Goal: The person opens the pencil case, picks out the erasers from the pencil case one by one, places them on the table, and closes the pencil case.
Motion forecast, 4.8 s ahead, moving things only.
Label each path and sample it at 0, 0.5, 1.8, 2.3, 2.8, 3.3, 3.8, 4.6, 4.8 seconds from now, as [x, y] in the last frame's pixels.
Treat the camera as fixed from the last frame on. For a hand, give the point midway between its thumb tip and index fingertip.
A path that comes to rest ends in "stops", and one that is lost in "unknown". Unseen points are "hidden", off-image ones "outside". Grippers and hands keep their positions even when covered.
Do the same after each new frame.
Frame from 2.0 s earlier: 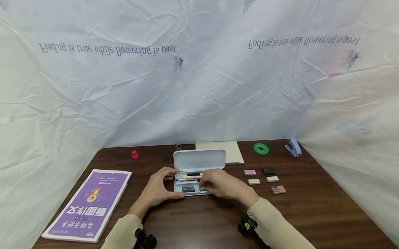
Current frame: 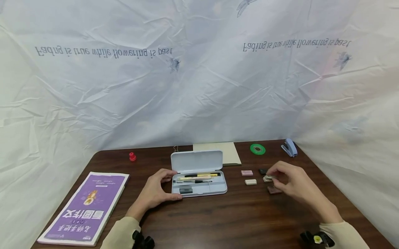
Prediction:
white eraser: [268, 179] [278, 195] [279, 201] stops
right hand: [272, 181] [282, 198] [283, 203] [270, 179] [230, 166] [203, 164] [187, 173] [185, 188] [185, 188]

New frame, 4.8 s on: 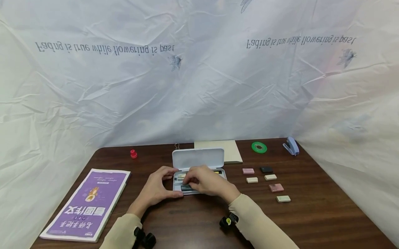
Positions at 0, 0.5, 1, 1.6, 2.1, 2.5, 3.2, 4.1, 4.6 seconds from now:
gray eraser: [186, 187] [186, 187] [188, 180] [217, 170] [251, 177] [255, 185] [255, 189] stops
right hand: [186, 186] [187, 187] [191, 180] [220, 170] [255, 180] [259, 188] [258, 193] [231, 173] [201, 171]

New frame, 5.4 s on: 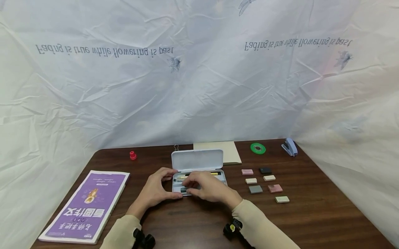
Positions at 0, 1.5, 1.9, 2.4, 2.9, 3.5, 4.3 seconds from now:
dark gray eraser: [185, 190] [222, 168] [248, 175] [259, 191] [259, 195] [260, 200] [265, 199]
right hand: [185, 191] [225, 169] [251, 174] [262, 191] [262, 195] [263, 205] [257, 197]

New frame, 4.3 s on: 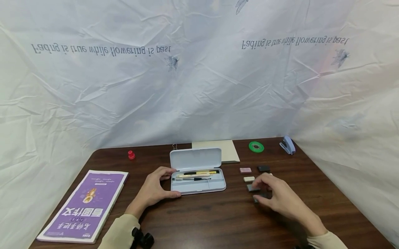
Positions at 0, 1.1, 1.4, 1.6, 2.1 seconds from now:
right hand: [255, 195] [220, 171] [220, 172] [217, 176] [216, 176]

